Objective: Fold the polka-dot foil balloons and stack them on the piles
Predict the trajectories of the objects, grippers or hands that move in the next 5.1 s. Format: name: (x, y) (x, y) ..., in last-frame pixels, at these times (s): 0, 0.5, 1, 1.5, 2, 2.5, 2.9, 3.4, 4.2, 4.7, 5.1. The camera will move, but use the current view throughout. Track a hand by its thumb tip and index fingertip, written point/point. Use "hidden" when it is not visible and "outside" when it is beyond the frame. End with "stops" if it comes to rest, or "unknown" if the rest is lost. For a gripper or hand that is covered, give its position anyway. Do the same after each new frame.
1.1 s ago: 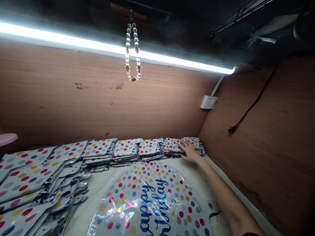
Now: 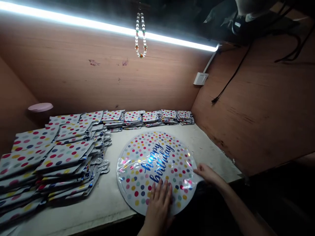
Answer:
polka-dot foil balloon: (157, 170) (153, 182) (152, 176) (152, 175) (151, 186) (152, 181) (153, 185) (151, 167) (152, 158) (150, 146) (148, 144)
stack of flat polka-dot foil balloons: (157, 172) (151, 187) (149, 179) stops
left hand: (172, 209)/(172, 190) (122, 225)/(134, 215) (132, 213)/(133, 215) (139, 208)/(140, 189) (139, 216)/(142, 183) (110, 187)/(112, 189) (125, 171)/(127, 164) (150, 183)/(148, 162) (114, 165)/(116, 165) (121, 141)/(120, 142) (158, 156)/(154, 143)
right hand: (191, 169)/(198, 172) outside/(162, 226) (169, 207)/(171, 212) (160, 202)/(157, 206) (154, 155)/(157, 158) (181, 180)/(180, 180) (176, 158)/(179, 165) (188, 168)/(185, 163) (183, 156)/(181, 158) (173, 135)/(174, 138) (171, 135)/(172, 133)

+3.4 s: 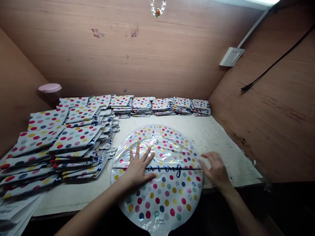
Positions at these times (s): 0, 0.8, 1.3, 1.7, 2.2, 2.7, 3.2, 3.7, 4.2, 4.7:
polka-dot foil balloon: (158, 156) (160, 148) (159, 135) (156, 133) (156, 133) (156, 89) (160, 177) (157, 156) (159, 155) (161, 165)
left hand: (157, 174)/(156, 152) (122, 152)/(123, 151) (129, 128)/(128, 128) (167, 147)/(164, 133) (152, 138)/(144, 127) (151, 92)/(150, 96) (152, 179)/(160, 176) (144, 160)/(143, 157) (164, 172)/(165, 155) (145, 173)/(154, 169)
right hand: (200, 163)/(196, 158) (196, 151)/(193, 152) (185, 126)/(185, 129) (183, 126)/(184, 124) (176, 145)/(171, 134) (176, 144)/(175, 138) (171, 180)/(165, 180) (167, 154)/(167, 163) (168, 165)/(165, 158) (174, 181)/(167, 173)

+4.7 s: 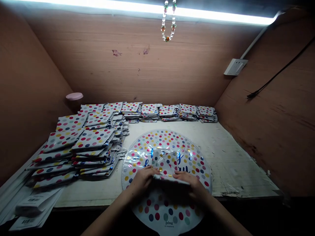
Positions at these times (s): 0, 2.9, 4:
polka-dot foil balloon: (167, 184) (167, 170) (166, 153)
left hand: (152, 176)/(161, 173) (149, 211)/(150, 214) (148, 160)/(152, 149)
right hand: (181, 186)/(174, 178) (196, 210)/(188, 208) (183, 161)/(177, 149)

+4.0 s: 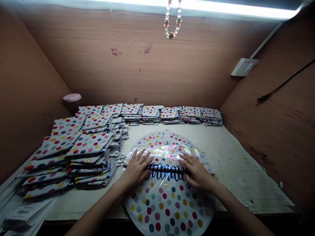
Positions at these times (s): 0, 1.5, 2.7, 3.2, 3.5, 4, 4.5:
polka-dot foil balloon: (167, 159) (170, 137) (165, 196) (160, 170) stops
left hand: (148, 167)/(152, 155) (172, 149)/(171, 138) (155, 202)/(162, 197) (153, 170)/(151, 161) (167, 175)/(167, 160) (156, 202)/(164, 184) (162, 169)/(162, 150)
right hand: (186, 169)/(179, 155) (175, 147)/(175, 137) (182, 214)/(167, 197) (174, 167)/(172, 175) (172, 177)/(169, 169) (177, 196)/(166, 185) (173, 188)/(164, 178)

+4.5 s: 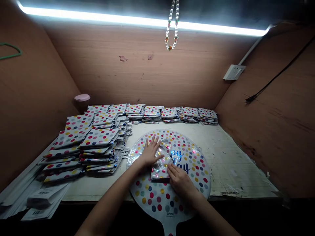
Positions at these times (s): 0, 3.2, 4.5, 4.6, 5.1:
polka-dot foil balloon: (170, 180) (169, 169) (168, 149) (167, 150) (167, 151)
left hand: (163, 161)/(163, 145) (160, 210)/(165, 209) (148, 164)/(150, 150) (146, 165)/(145, 153) (137, 164)/(141, 157)

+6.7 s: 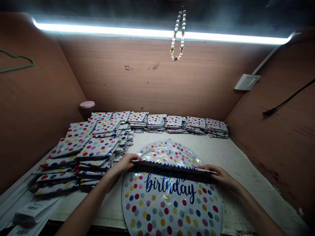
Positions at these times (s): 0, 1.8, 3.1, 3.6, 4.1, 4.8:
polka-dot foil balloon: (171, 165) (183, 205) (158, 181) (160, 211) (160, 191) (154, 167)
left hand: (138, 162)/(141, 160) (167, 183)/(177, 183) (169, 189)/(166, 168) (148, 218)/(159, 208) (159, 192)/(161, 177) (152, 167)/(159, 158)
right hand: (207, 171)/(204, 171) (189, 193)/(197, 178) (172, 193)/(168, 179) outside/(171, 222) (169, 179)/(168, 182) (177, 205)/(176, 185)

